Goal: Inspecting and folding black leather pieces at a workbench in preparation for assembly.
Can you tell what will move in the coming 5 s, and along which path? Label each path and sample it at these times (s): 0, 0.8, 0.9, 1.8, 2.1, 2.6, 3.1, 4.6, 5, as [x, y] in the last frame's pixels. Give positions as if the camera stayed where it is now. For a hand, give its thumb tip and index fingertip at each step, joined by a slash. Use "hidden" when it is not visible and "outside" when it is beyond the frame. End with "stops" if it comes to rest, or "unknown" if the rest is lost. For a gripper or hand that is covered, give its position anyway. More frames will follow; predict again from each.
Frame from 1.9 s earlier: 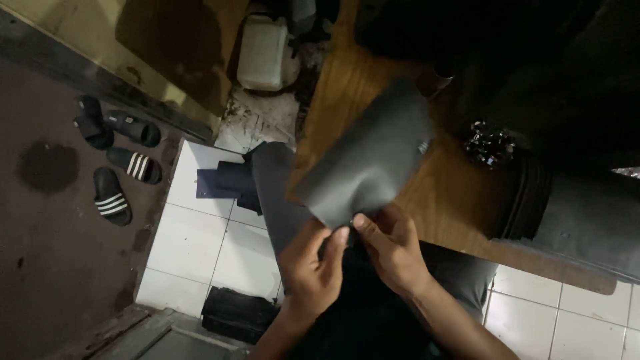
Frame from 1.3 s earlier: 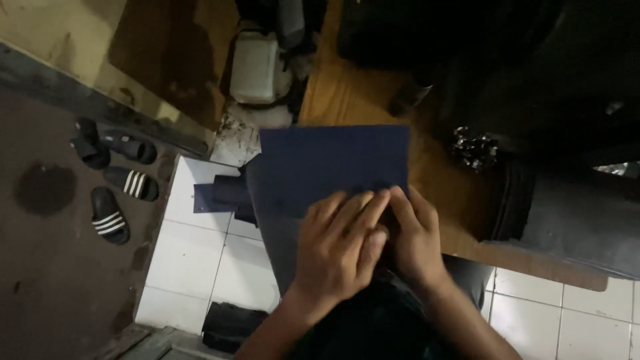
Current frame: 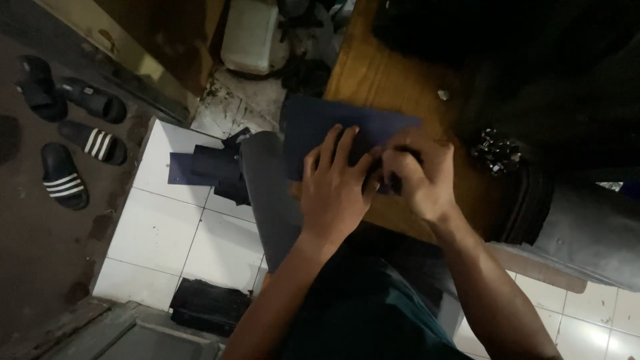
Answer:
black leather panel with blue backing: [350, 143] [356, 146] [354, 146] [355, 146] [351, 148] [371, 151] [370, 144] stops
dark metal cylinder tool: [394, 180] [429, 184] [416, 183] [411, 177] [427, 186] [439, 194] [344, 191] [365, 182] [361, 185]
left hand: [376, 176]/[376, 153] [370, 170]/[382, 148] [369, 169]/[383, 150] [361, 169]/[381, 148] [369, 166]/[379, 143] [339, 177]/[345, 149] [346, 197]/[337, 149] [329, 189]/[333, 148] [331, 190]/[335, 147]
right hand: [387, 156]/[381, 166] [443, 166]/[430, 167] [425, 161]/[410, 163] [413, 153]/[399, 156] [436, 164]/[421, 164] [460, 177]/[448, 179] [330, 177]/[330, 186] [366, 161]/[361, 168] [357, 177]/[354, 182]

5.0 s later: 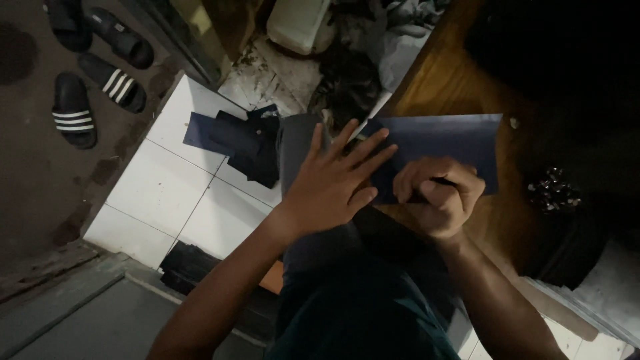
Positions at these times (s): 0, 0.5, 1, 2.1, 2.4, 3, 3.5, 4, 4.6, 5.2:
black leather panel with blue backing: [430, 155] [430, 161] [431, 152] [428, 150] [419, 148] [398, 136] [523, 65] [568, 35] [551, 43] [551, 43]
dark metal cylinder tool: [420, 193] [420, 191] [420, 190] [468, 189] [515, 211] [520, 214] [520, 214] [520, 214] [489, 134] [517, 108]
left hand: [378, 189]/[395, 148] [381, 187]/[395, 150] [373, 180]/[389, 141] [372, 176]/[387, 143] [380, 216]/[397, 183] [329, 183]/[328, 168] [464, 107]/[454, 98] [547, 24]/outside [481, 149]/[460, 149] [552, 258]/[553, 237]
right hand: [419, 184]/[413, 188] [333, 200]/[343, 199] [439, 169]/[428, 175] [472, 181]/[484, 163] [564, 204]/[555, 201] [434, 224]/[449, 192] [483, 206]/[514, 163] [484, 248]/[504, 245] [461, 170]/[496, 147] outside

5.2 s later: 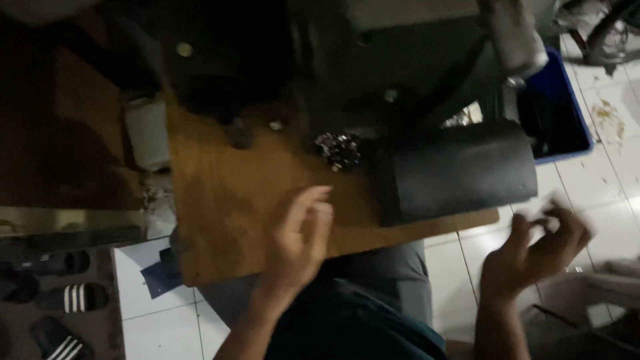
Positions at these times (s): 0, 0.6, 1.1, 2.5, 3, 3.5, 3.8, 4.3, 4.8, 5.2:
black leather panel: [460, 172] [449, 170] [441, 181] [258, 217] stops
metal snap fastener half: hidden hidden hidden [310, 227] [310, 273] [326, 262] [335, 256] [305, 251] [310, 258] [308, 258]
metal snap fastener half: hidden hidden hidden hidden [307, 271] [288, 158] [280, 164] stops
left hand: [323, 208]/[322, 187] [398, 217]/[390, 185] [373, 241]/[358, 208] [302, 237]/[298, 227] [299, 273]/[298, 268] [283, 166]/[285, 158] [284, 203]/[284, 186] [298, 255]/[303, 244] [313, 259]/[312, 253] [310, 258]/[311, 252]
right hand: [515, 216]/[538, 207] [519, 197]/[524, 175] [503, 218]/[518, 200] [317, 237]/[317, 225] [319, 275]/[315, 273] [333, 281]/[331, 276] [341, 258]/[343, 251] [307, 261]/[308, 245] [310, 264]/[312, 257] [307, 265]/[307, 258]

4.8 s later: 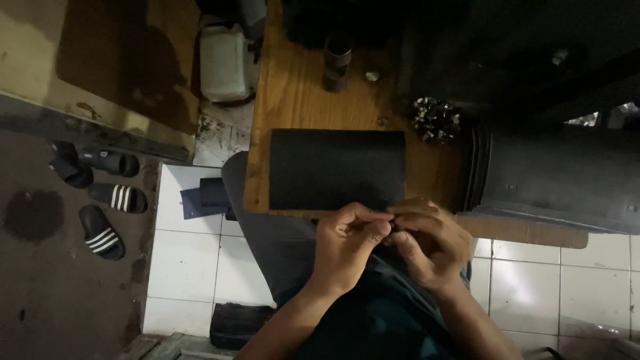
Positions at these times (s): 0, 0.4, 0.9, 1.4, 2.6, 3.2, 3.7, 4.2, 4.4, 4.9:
black leather panel: [337, 170] [337, 170] [337, 170] [311, 190] [311, 185] [302, 196] [313, 174] stops
metal snap fastener half: [391, 224] [388, 224] [403, 197] [385, 190] [378, 208] [363, 204] [369, 173] stops
metal snap fastener half: [382, 121] [382, 121] [382, 121] [382, 121] [382, 121] [382, 121] [392, 121] [351, 189] [342, 215] [336, 202]
left hand: [393, 226]/[390, 220] [389, 224]/[387, 219] [294, 188]/[269, 168] [338, 198]/[351, 221] [345, 204]/[366, 225] [335, 207]/[353, 225] [362, 225]/[367, 261] [321, 216]/[333, 200] [346, 226]/[342, 209] [261, 228]/[268, 224]
right hand: [395, 229]/[397, 222] [391, 229]/[392, 222] [411, 197]/[412, 196] [402, 188]/[395, 185] [382, 207]/[378, 208] [360, 204]/[367, 199] [394, 123]/[402, 117] [357, 201]/[361, 178] [345, 221]/[351, 211] [350, 211]/[351, 204]

